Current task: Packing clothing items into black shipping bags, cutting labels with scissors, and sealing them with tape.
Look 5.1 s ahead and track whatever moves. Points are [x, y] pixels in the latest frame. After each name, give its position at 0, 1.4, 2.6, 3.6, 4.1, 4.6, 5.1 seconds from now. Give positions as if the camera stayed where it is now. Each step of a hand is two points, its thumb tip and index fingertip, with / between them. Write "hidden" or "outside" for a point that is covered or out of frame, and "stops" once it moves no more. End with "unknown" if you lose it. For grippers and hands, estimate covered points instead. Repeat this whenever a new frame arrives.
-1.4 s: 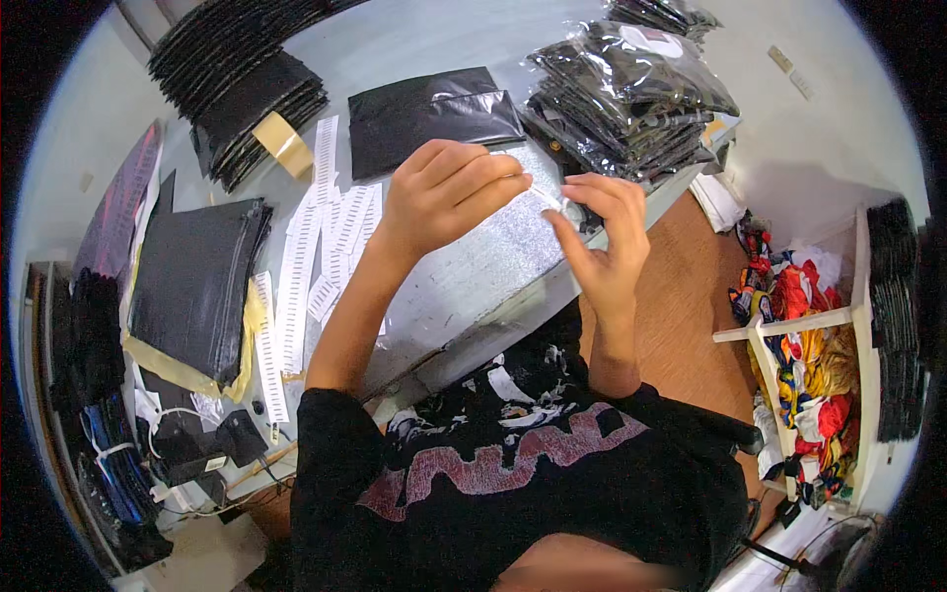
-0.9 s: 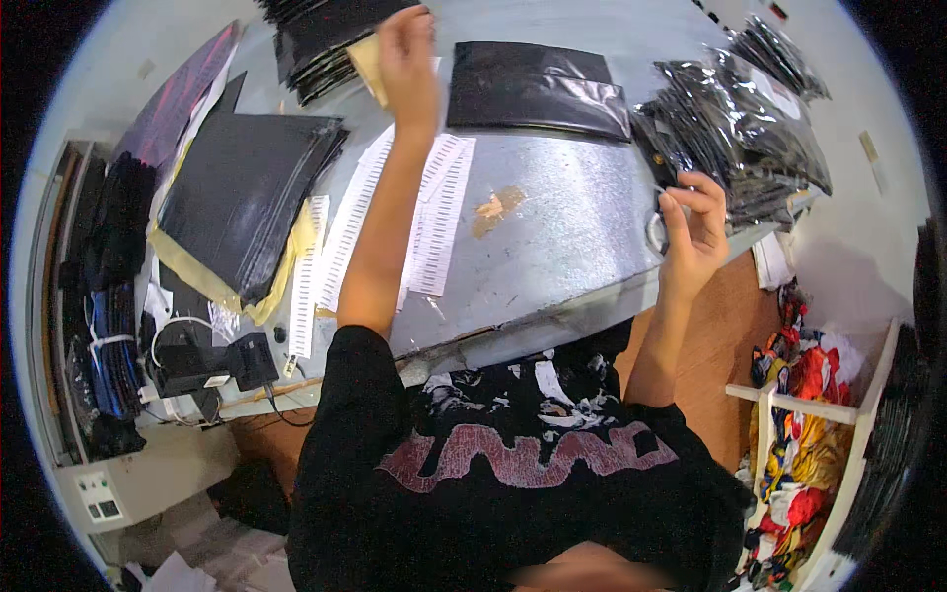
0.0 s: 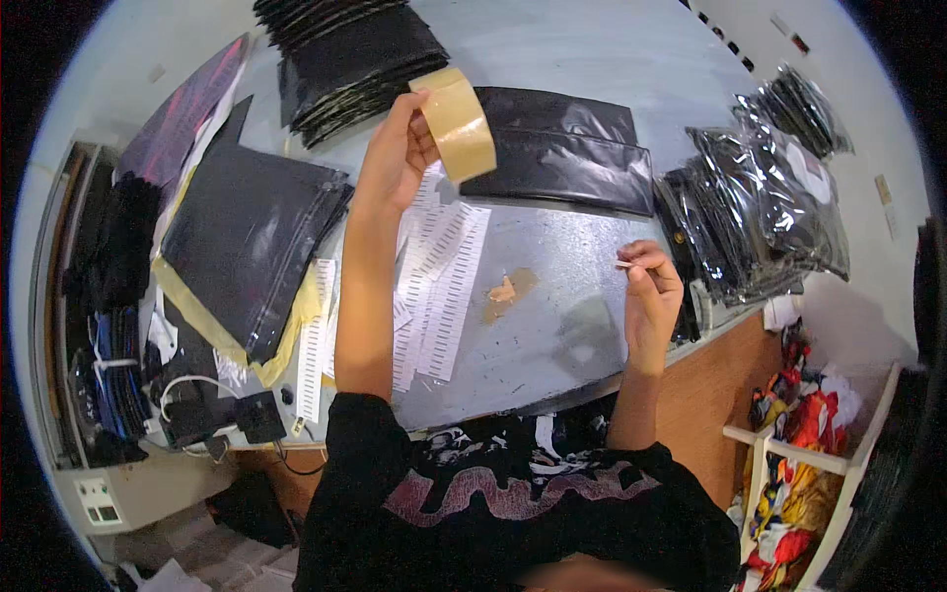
roll of clear packing tape: [456, 126] [564, 277] [621, 307] [599, 331] [609, 338] [608, 346] [588, 362]
small white label: [624, 265] [504, 261] stops
left hand: [417, 90]/[436, 99] [529, 173]/[536, 188] [621, 242]/[612, 246] [618, 212]/[617, 193] [609, 255]/[616, 226] [604, 285]/[615, 256] [574, 328]/[565, 301]
right hand: [629, 268]/[632, 267] [610, 271]/[603, 259] [656, 350]/[660, 330] [588, 396]/[579, 351] [589, 403]/[578, 375] [595, 409]/[579, 381] [583, 406]/[568, 394]

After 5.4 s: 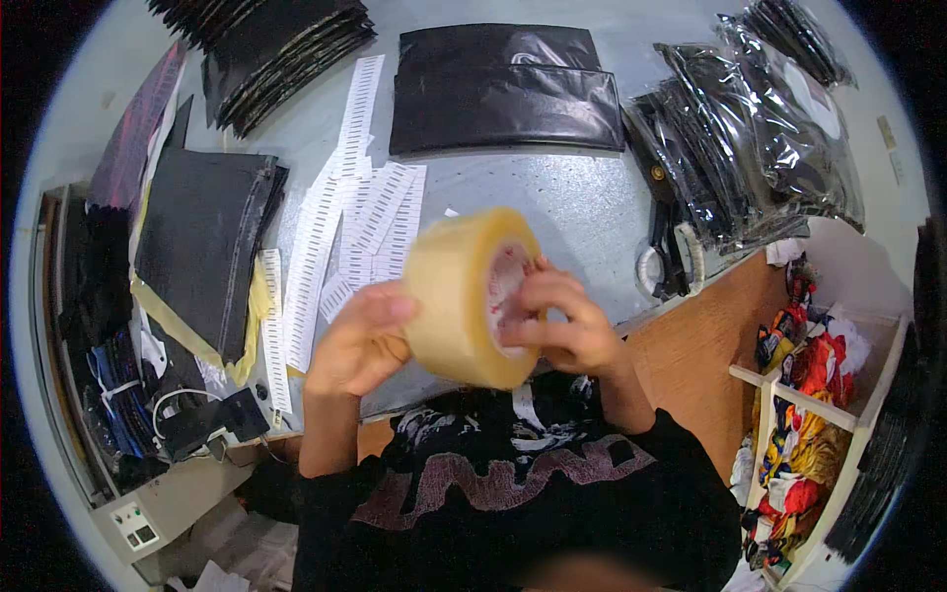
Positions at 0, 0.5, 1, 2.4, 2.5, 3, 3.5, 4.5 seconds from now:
roll of clear packing tape: [472, 297] [383, 239] [405, 244] [477, 212] [478, 212] [480, 211] [479, 210] [472, 211]
small white label: [451, 213] [462, 221] [460, 231] [543, 267] [568, 256] [536, 211] [517, 201] [508, 226]
left hand: [394, 297]/[440, 289] [353, 257]/[375, 230] [379, 250]/[401, 240] [458, 205]/[477, 201] stops
right hand: [527, 336]/[507, 324] [480, 233]/[495, 216] [490, 238]/[497, 222] [577, 282]/[574, 267] [588, 266]/[588, 248] [569, 222]/[571, 201] [521, 222]/[539, 187] [514, 227]/[529, 215]

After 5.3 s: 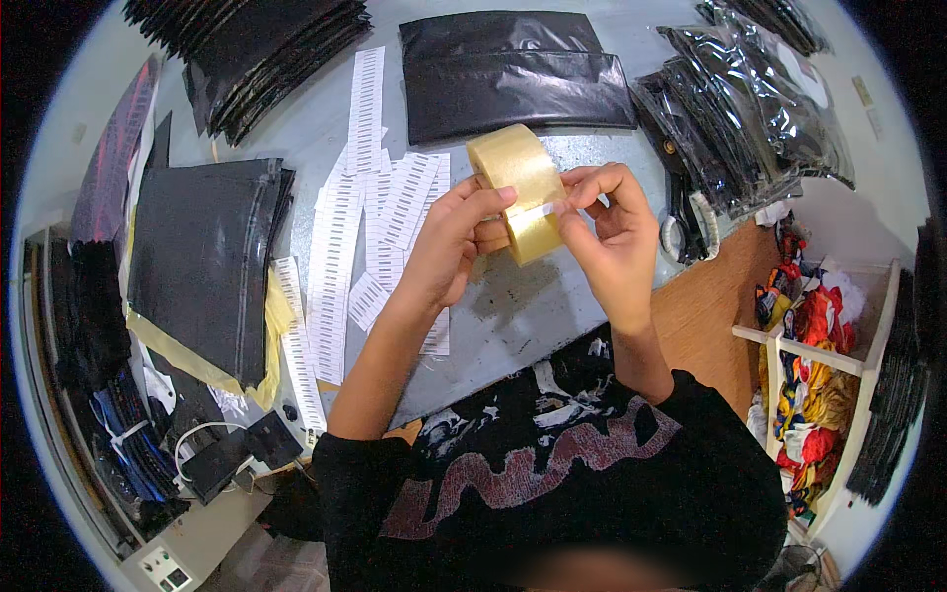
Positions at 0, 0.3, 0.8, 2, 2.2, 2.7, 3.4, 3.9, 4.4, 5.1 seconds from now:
roll of clear packing tape: [519, 194] [520, 194] [520, 193] [526, 177] [527, 174] [527, 171] [501, 155] stops
large black scissors: [672, 164] [672, 164] [672, 164] [672, 164] [672, 164] [670, 173] [671, 230] [617, 247] [553, 314] [578, 303]
small white label: [550, 209] [549, 208] [552, 206] [522, 169] [512, 176] [494, 176] [479, 162] [482, 153] [470, 142] [477, 148]
left hand: [508, 190]/[519, 182] [509, 190]/[522, 180] [509, 188]/[519, 180] [505, 178]/[501, 161] [484, 174]/[497, 158] [472, 183]/[490, 152] [461, 161]/[457, 139] [463, 142]/[410, 84] [450, 138]/[430, 91] [459, 147]/[446, 109]
right hand: [560, 210]/[575, 202] [560, 207]/[572, 201] [554, 212]/[575, 203] [541, 238]/[572, 165] [617, 228]/[633, 192] [668, 255]/[689, 225] [657, 268]/[661, 286] [577, 331]/[579, 333] [630, 432]/[569, 377] [676, 396]/[596, 371]

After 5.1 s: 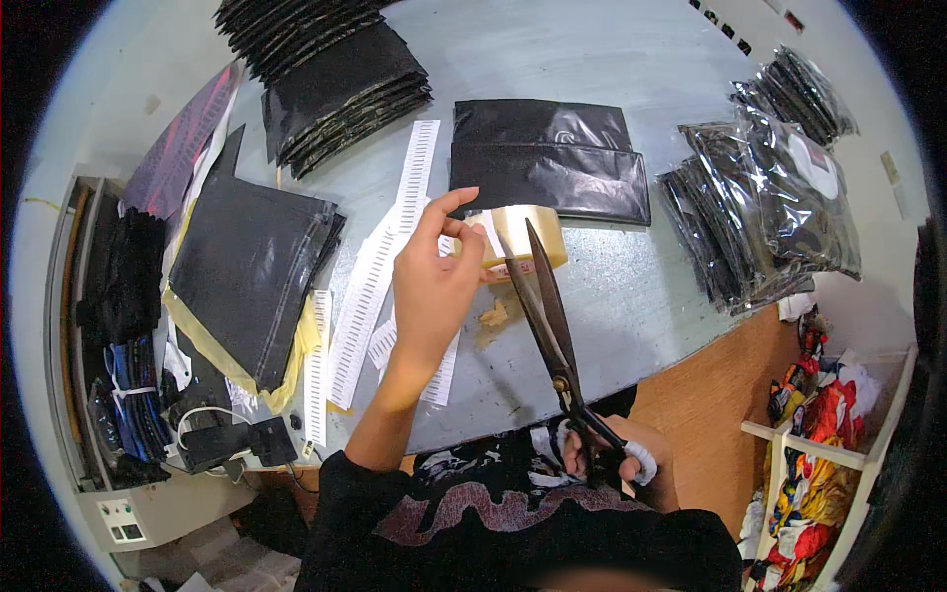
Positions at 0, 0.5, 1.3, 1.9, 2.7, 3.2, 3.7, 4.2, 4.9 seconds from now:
large black scissors: [564, 380] [558, 363] [561, 378] [528, 340] stops
small white label: [493, 235] [493, 239] [416, 231] [431, 242] [526, 384] [608, 176] [566, 111] [575, 96] [585, 91]
left hand: [477, 233]/[473, 198] [479, 240]/[470, 204] [401, 227]/[395, 189] [406, 237]/[402, 186] [509, 395]/[544, 259] [434, 154]/[454, 139] [522, 149]/[519, 133] [526, 143]/[516, 143] [523, 146]/[516, 142]
right hand: [638, 475]/[575, 444] [638, 447]/[571, 444] [598, 481]/[605, 436] [586, 401]/[590, 362] [529, 349]/[513, 305] [620, 179]/[637, 172] [585, 111]/[593, 110] [592, 104]/[591, 98] [601, 102]/[601, 95]

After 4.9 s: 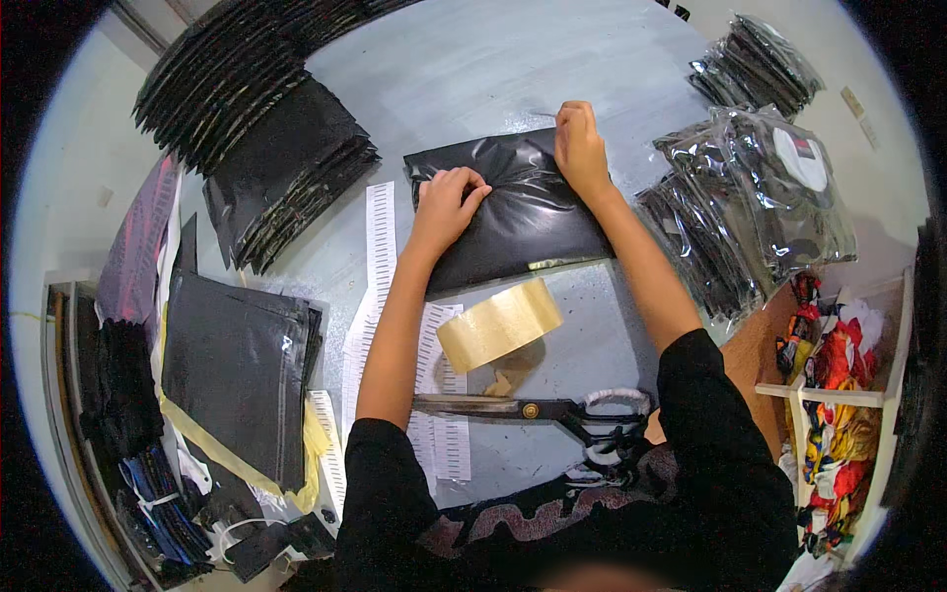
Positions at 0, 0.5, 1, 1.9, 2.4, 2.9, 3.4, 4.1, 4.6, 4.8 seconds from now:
filled black shipping bag: [509, 209] [512, 209] [511, 205] [516, 205] [516, 205] [516, 205] [516, 205] [516, 203] [625, 101] [585, 113]
small white label: [543, 114] [545, 114] [511, 178] [512, 180] [511, 179] [512, 183] [515, 181] [516, 176] hidden hidden
left hand: [488, 190]/[479, 186] [476, 194]/[490, 187] [488, 181]/[487, 184] [495, 192]/[489, 184] [488, 192]/[492, 178] [484, 196]/[495, 189] [487, 194]/[487, 168] [428, 183]/[406, 156] [670, 3]/outside outside
right hand: [562, 123]/[562, 116] [565, 115]/[575, 118] [527, 166]/[538, 165] [529, 170]/[540, 169] [528, 172]/[539, 168] [530, 181]/[528, 171] [535, 206]/[531, 151] [509, 149]/[509, 133] [650, 82]/[579, 67] [675, 82]/[631, 59]

